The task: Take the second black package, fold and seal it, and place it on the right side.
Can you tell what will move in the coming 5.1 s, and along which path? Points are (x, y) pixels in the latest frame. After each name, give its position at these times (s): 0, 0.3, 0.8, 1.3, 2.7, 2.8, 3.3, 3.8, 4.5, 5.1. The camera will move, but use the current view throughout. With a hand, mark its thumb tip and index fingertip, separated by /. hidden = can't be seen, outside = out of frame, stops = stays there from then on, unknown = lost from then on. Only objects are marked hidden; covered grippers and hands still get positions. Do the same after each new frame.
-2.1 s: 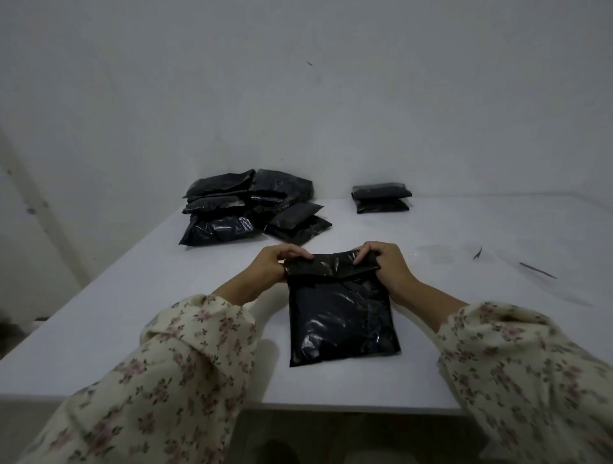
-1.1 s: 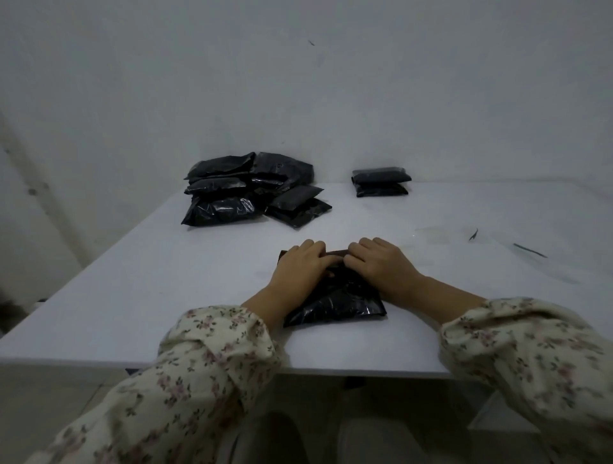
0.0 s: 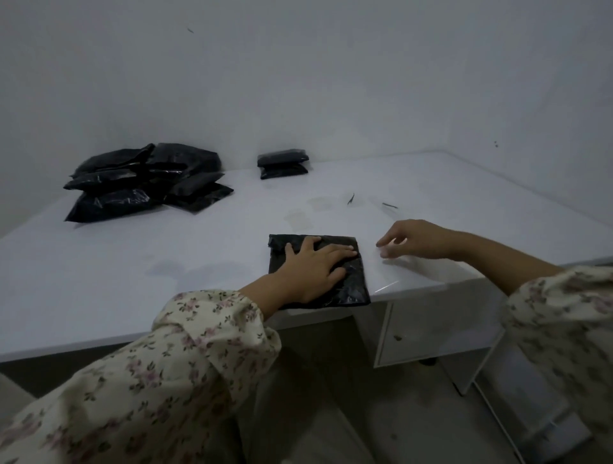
black plastic package: (319, 271) (302, 274) (298, 283) (300, 290) (293, 284) stops
left hand: (345, 266)/(357, 249) (324, 269)/(340, 254) (321, 276)/(340, 260) (324, 283)/(342, 265) (403, 275)/(400, 267) (403, 273)/(395, 271) (400, 281)/(395, 282) (409, 288)/(403, 270) (408, 284)/(404, 280) (398, 287)/(396, 265)
right hand: (380, 254)/(375, 248) (368, 256)/(368, 254) (365, 275)/(377, 275) (396, 292)/(395, 282) (408, 282)/(393, 257) (413, 276)/(396, 254) (419, 281)/(401, 279) (430, 284)/(409, 288) (447, 274)/(413, 286) (430, 285)/(406, 277)

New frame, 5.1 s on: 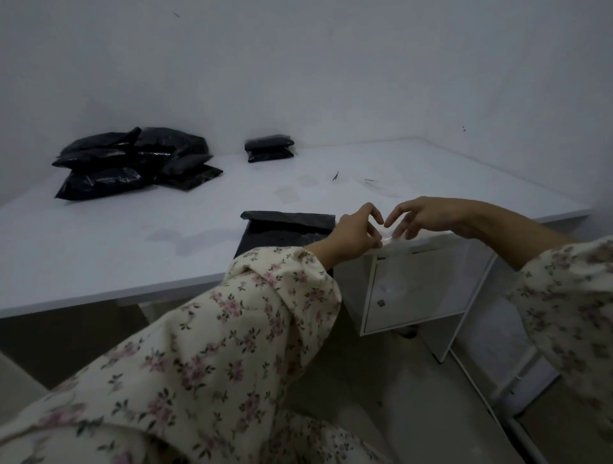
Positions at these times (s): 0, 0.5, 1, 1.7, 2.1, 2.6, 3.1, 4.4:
black plastic package: (284, 240) (284, 240) (284, 240) (284, 240) (284, 240) (284, 240) (284, 240) (286, 227)
clear tape strip: hidden (398, 253) (396, 246) (394, 234) (394, 238) (400, 252) (402, 260) (356, 226)
left hand: (379, 242)/(377, 223) (370, 250)/(382, 234) (382, 244)/(376, 234) (376, 259)/(372, 258) (375, 260)/(373, 261) (380, 261)/(373, 256) (387, 242)/(385, 239) (345, 194)/(352, 193)
right hand: (406, 237)/(386, 232) (398, 273)/(402, 271) (406, 248)/(404, 248) (402, 236)/(400, 232) (398, 238)/(401, 234) (410, 259)/(412, 264) (399, 272)/(405, 277) (365, 217)/(362, 211)

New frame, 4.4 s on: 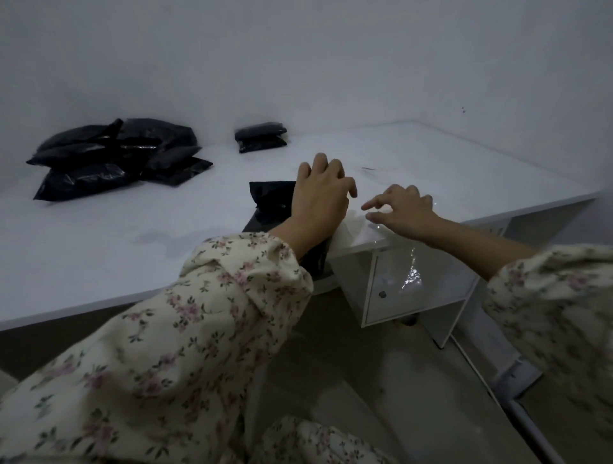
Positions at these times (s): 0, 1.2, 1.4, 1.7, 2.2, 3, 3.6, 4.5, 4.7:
black plastic package: (283, 225) (285, 234) (286, 234) (286, 235) (283, 235) (288, 230) (284, 234) (285, 242) (285, 242)
clear tape strip: (356, 220) hidden hidden hidden hidden (406, 244) (399, 240) hidden hidden
left hand: (344, 187)/(352, 185) (332, 215)/(335, 219) (338, 217)/(344, 218) (344, 223)/(349, 223) (357, 239)/(355, 229) (398, 225)/(386, 226) (401, 237)/(395, 233) (405, 231)/(392, 224) (406, 238)/(402, 231)
right hand: (365, 210)/(362, 204) (348, 225)/(367, 223) (358, 231)/(363, 229) (358, 242)/(360, 237) (377, 248)/(378, 238) (408, 223)/(392, 223) (395, 230)/(393, 227) stops

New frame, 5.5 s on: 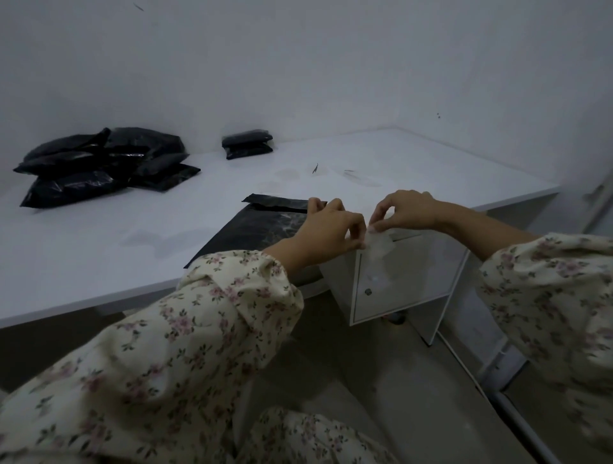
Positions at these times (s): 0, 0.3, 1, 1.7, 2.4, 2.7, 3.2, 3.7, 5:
black plastic package: (263, 238) (263, 238) (263, 237) (258, 233) (283, 232) (273, 238) (273, 238) (273, 238) (241, 272)
clear tape strip: (377, 246) (378, 245) (380, 232) (363, 218) (329, 186) (322, 174) (284, 129) (206, 140) (203, 168)
left hand: (368, 238)/(363, 233) (369, 231)/(360, 225) (376, 228)/(380, 218) (355, 208)/(358, 210) (326, 167)/(328, 170) (309, 169)/(312, 165) (267, 122)/(266, 116) (197, 137)/(190, 130) (189, 157)/(181, 147)
right hand: (367, 226)/(371, 223) (375, 233)/(371, 223) (383, 219)/(375, 220) (368, 239)/(365, 224) (337, 212)/(333, 211) (331, 196)/(328, 194) (303, 145)/(305, 140) (258, 170)/(262, 184) (261, 221)/(268, 216)

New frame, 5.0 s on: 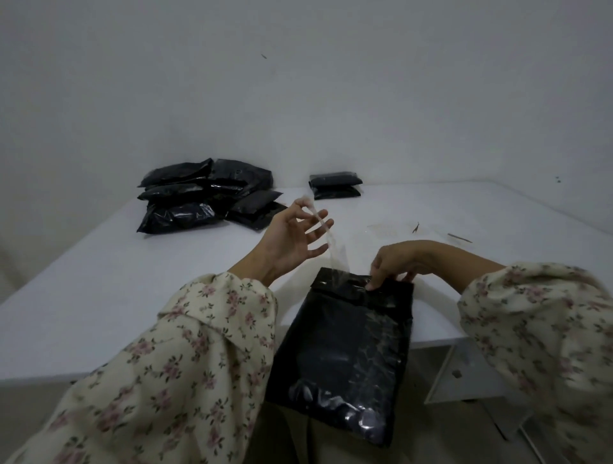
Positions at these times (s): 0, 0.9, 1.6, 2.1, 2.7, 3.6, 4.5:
black plastic package: (349, 351) (285, 307) stops
clear tape strip: (328, 234) (256, 204) (257, 222) (255, 228) (256, 241) (261, 244) (259, 245)
left hand: (314, 220)/(310, 211) (248, 217)/(247, 200) (233, 212)/(236, 215) (222, 225)/(225, 225) (224, 233)/(223, 233) (225, 235)/(227, 240) (226, 238)/(213, 250)
right hand: (368, 290)/(376, 286) (294, 193)/(278, 220) (293, 239)/(296, 240) (293, 233)/(296, 236) (283, 234)/(290, 234) (291, 238)/(308, 227) (293, 265)/(296, 256)

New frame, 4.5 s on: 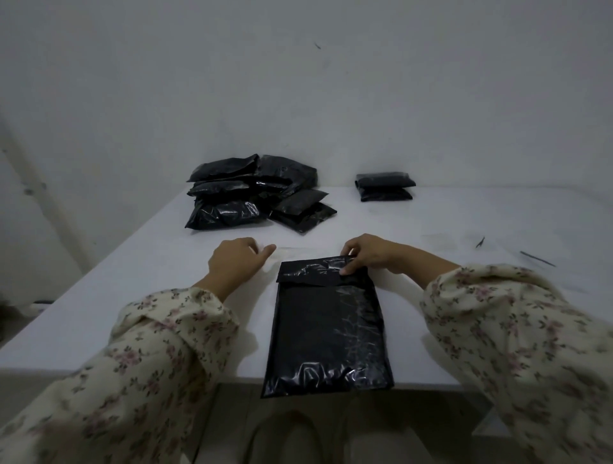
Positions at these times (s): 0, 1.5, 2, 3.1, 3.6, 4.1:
black plastic package: (327, 325) (329, 353) (324, 323) (320, 304) stops
clear tape strip: (305, 252) (306, 260) (306, 260) (309, 252) (319, 248) (320, 219)
left hand: (271, 241)/(256, 252) (301, 308)/(313, 305) (310, 300)/(321, 279) (288, 258)/(287, 240) (291, 241)/(302, 234) (298, 213)/(310, 205)
right hand: (340, 276)/(342, 265) (347, 315)/(337, 307) (343, 285)/(338, 289) (324, 282)/(309, 277) (327, 287)/(312, 280) (331, 285)/(316, 273)

